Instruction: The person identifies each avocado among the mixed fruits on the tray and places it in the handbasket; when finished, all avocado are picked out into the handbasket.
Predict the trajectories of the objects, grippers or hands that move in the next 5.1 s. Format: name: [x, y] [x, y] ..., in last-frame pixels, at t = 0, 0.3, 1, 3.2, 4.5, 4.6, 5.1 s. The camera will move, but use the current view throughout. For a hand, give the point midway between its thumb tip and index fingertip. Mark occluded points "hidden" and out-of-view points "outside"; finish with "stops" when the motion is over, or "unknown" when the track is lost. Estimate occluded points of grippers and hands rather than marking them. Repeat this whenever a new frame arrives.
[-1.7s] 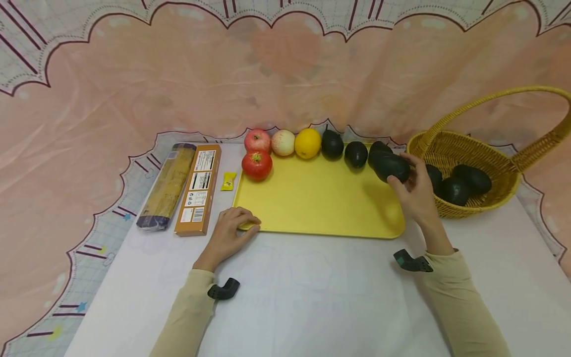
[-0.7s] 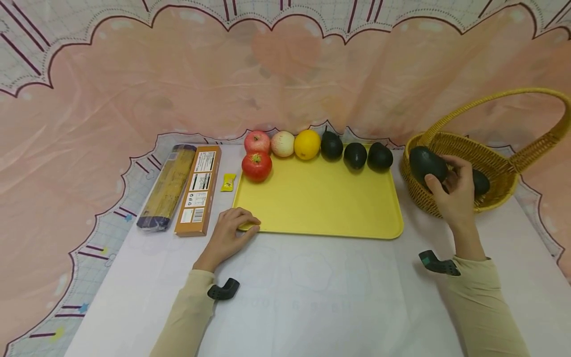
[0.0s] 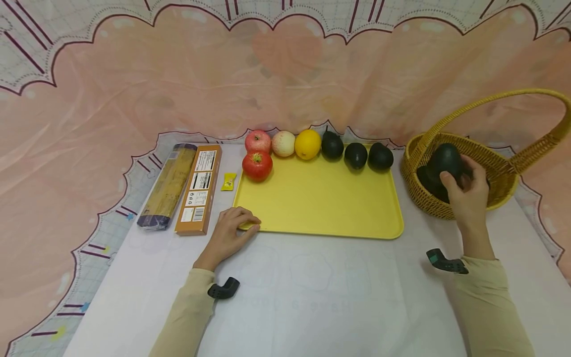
dark green avocado: [445, 164] [443, 159] [440, 149] [430, 154] stops
right hand: [443, 164] [443, 159] [440, 145] [423, 150] [432, 149] [432, 150] [424, 155]

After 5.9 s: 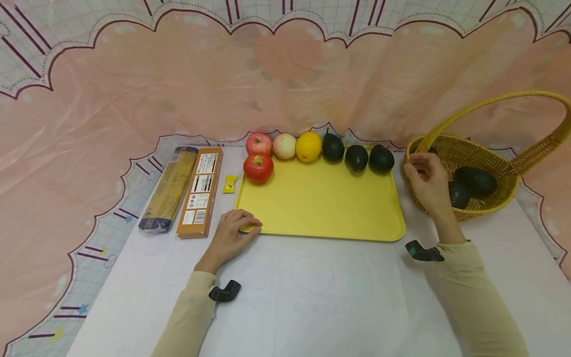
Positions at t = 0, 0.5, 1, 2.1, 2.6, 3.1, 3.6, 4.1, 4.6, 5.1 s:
dark green avocado: [381, 159] [381, 159] [381, 159] [380, 162] [380, 163] [382, 164] [386, 162] [391, 162] [406, 161] [426, 162]
right hand: [402, 161] [385, 160] [375, 159] [371, 162] [370, 164] [374, 162] [378, 161] [386, 163] [402, 164] [422, 164]

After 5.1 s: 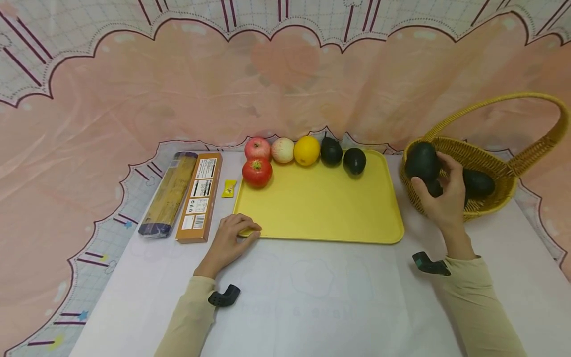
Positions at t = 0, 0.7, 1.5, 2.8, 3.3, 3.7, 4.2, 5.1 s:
dark green avocado: [422, 164] [441, 160] [453, 161] [448, 163] [444, 169] stops
right hand: [419, 166] [439, 161] [452, 156] [448, 157] [446, 159] stops

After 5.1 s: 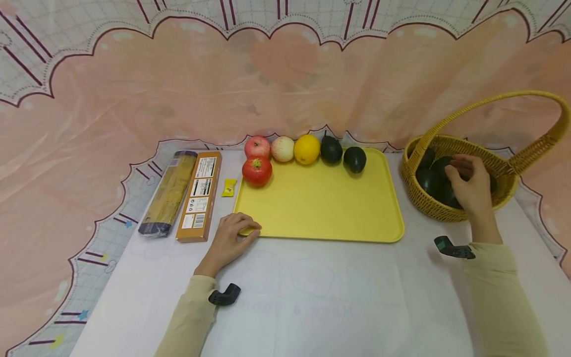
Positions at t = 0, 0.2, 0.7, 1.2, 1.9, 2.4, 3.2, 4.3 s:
dark green avocado: [354, 160] [354, 160] [354, 160] [354, 160] [354, 160] [354, 160] [357, 161] [397, 165]
right hand: [445, 161] [440, 163] [414, 170] [393, 170] [370, 163] [358, 157] [357, 158] [392, 163]

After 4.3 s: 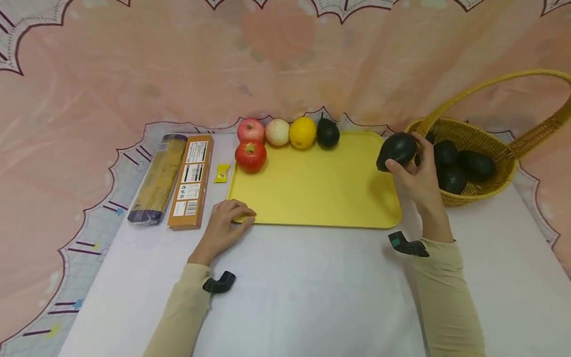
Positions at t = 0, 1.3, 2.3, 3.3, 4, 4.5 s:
dark green avocado: [397, 152] [470, 163] [481, 174] [485, 169] stops
right hand: [392, 149] [460, 159] [477, 169] [482, 164] [478, 165] [481, 160]

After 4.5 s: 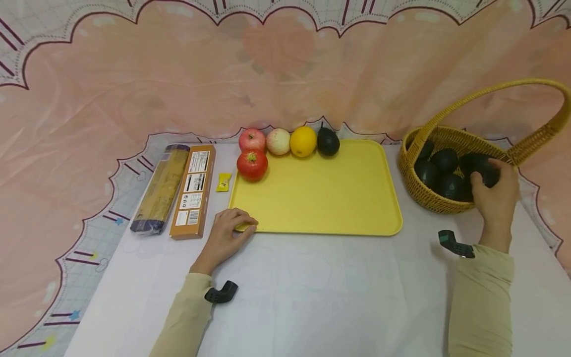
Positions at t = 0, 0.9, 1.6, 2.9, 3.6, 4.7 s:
dark green avocado: [328, 142] [328, 142] [328, 142] [328, 143] [337, 142] [375, 151]
right hand: [479, 166] [431, 155] [375, 163] [329, 140] [336, 139] [375, 148]

